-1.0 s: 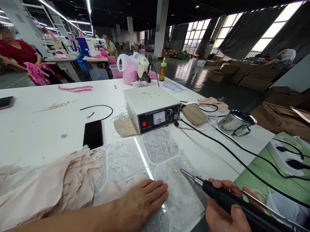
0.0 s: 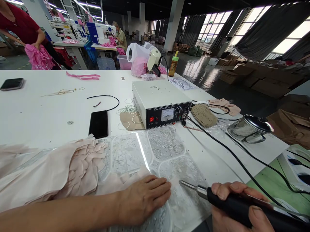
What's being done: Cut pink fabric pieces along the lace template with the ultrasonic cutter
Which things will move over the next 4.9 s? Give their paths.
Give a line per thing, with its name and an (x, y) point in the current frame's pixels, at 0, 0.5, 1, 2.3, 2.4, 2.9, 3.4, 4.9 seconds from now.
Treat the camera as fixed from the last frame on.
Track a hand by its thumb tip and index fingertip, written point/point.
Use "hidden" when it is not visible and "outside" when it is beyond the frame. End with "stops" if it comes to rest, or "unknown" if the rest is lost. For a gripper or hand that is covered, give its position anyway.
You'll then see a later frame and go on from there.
black ultrasonic cutter handpiece: (247, 210) (246, 208) (241, 203) (243, 209) (243, 208) (235, 208) (230, 205) (257, 219)
sheer pale pink fabric piece: (124, 185) (123, 184) (124, 184) (121, 184) (121, 184) (120, 185) (120, 185) (118, 203)
left hand: (161, 206)/(173, 194) (161, 206)/(172, 194) (161, 206)/(172, 194) (159, 205)/(168, 193) (158, 204)/(167, 193) (156, 205)/(166, 193) (156, 205)/(166, 193) (156, 199)/(160, 196)
right hand: (247, 204)/(245, 196) (240, 200)/(243, 199) (231, 192)/(233, 192) (233, 196)/(237, 198) (232, 196)/(237, 198) (227, 197)/(229, 197) (213, 189)/(217, 191) (225, 191)/(226, 191)

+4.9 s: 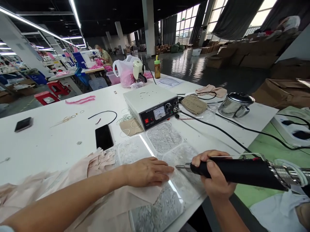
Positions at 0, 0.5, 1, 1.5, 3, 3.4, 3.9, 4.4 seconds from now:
black ultrasonic cutter handpiece: (232, 171) (228, 167) (221, 181) (215, 179) (203, 186) (197, 187) (235, 194) hidden
sheer pale pink fabric piece: (133, 195) (134, 188) (131, 193) (131, 194) (133, 194) (132, 194) (137, 199) (138, 185)
left hand: (164, 185)/(167, 182) (159, 185)/(162, 180) (158, 185)/(161, 186) (158, 186)/(160, 186) (159, 187)/(162, 186) (158, 186)/(161, 188) (167, 187)/(163, 174) (172, 208)/(167, 203)
right hand: (208, 158)/(210, 159) (204, 154)/(206, 155) (206, 170)/(206, 170) (200, 169)/(202, 170) (190, 176)/(193, 176) (183, 177)/(188, 179) (230, 184)/(232, 182) unknown

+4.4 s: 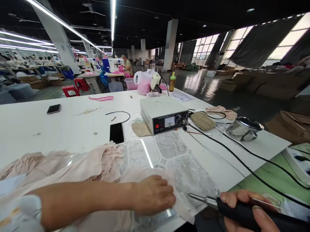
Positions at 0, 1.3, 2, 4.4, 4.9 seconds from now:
black ultrasonic cutter handpiece: hidden (242, 196) (235, 191) hidden hidden
sheer pale pink fabric piece: (143, 178) (154, 194) (157, 190) (152, 189) (152, 189)
left hand: (170, 206)/(167, 200) (161, 191)/(170, 188) (166, 182)/(178, 183) (165, 182)/(174, 190) (166, 181)/(172, 190)

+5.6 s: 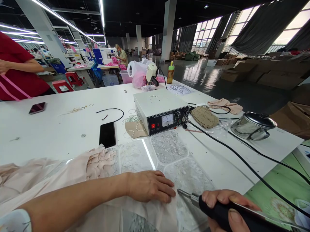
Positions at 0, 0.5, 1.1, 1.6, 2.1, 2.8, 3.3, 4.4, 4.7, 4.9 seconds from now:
black ultrasonic cutter handpiece: (240, 219) (237, 215) (243, 219) (242, 219) (245, 219) (260, 231) (257, 230) outside outside outside
left hand: (165, 198)/(168, 208) (165, 198)/(167, 207) (165, 198)/(166, 206) (164, 198)/(167, 204) (166, 199)/(169, 205) (164, 198)/(175, 205) (163, 200)/(173, 206) (161, 205)/(174, 208) stops
right hand: (228, 202)/(232, 203) (226, 198)/(228, 202) (230, 202)/(232, 204) (226, 200)/(229, 200) (225, 198)/(228, 201) (238, 206)/(236, 203) (231, 203)/(233, 201) (231, 210)/(235, 213) (240, 222)/(238, 223) (240, 222)/(238, 222)

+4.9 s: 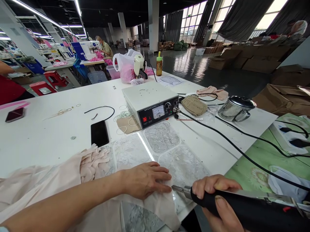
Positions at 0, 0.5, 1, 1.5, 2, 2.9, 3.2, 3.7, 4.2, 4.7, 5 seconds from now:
black ultrasonic cutter handpiece: (235, 206) (247, 212) (255, 214) (257, 213) (256, 216) (248, 212) (250, 209) (239, 191) (238, 196) (241, 211) (237, 212)
sheer pale pink fabric piece: (145, 200) (145, 197) (153, 197) (137, 177) (137, 176) (137, 175) (137, 176) (136, 174) (132, 175) stops
left hand: (159, 190)/(170, 192) (159, 183)/(169, 190) (159, 184)/(172, 184) (164, 199)/(174, 193) (168, 209)/(176, 198) (166, 202)/(175, 188) (168, 203)/(175, 190) (166, 200)/(176, 195) (167, 201)/(177, 198) (168, 201)/(173, 196) (169, 202)/(175, 197)
right hand: (221, 192)/(220, 193) (234, 198)/(228, 196) (238, 199)/(231, 195) (236, 197)/(229, 192) (237, 203)/(230, 196) (232, 195)/(228, 193) (235, 194)/(232, 190) (217, 176)/(218, 171) (220, 182)/(223, 177) (241, 203)/(239, 199) (236, 203)/(234, 201)

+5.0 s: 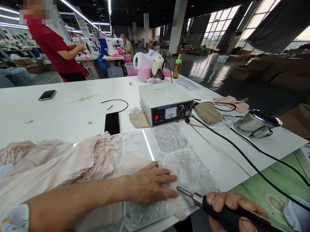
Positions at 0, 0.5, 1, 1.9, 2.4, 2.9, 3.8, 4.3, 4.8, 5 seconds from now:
black ultrasonic cutter handpiece: (242, 220) (241, 221) (254, 229) outside outside outside hidden hidden hidden (236, 212)
sheer pale pink fabric piece: (136, 166) (135, 166) (136, 165) (137, 165) (143, 157) (145, 159) (144, 163) stops
left hand: (170, 197)/(176, 195) (170, 198)/(176, 196) (170, 199)/(175, 192) (170, 200)/(174, 193) (163, 177)/(169, 177) (165, 190)/(173, 187) (176, 214)/(185, 192) (178, 218)/(184, 193) stops
right hand: (243, 212)/(240, 210) (238, 210)/(239, 213) (251, 219)/(249, 218) (236, 214)/(239, 218) (250, 224)/(243, 218) (258, 225)/(250, 219) unknown

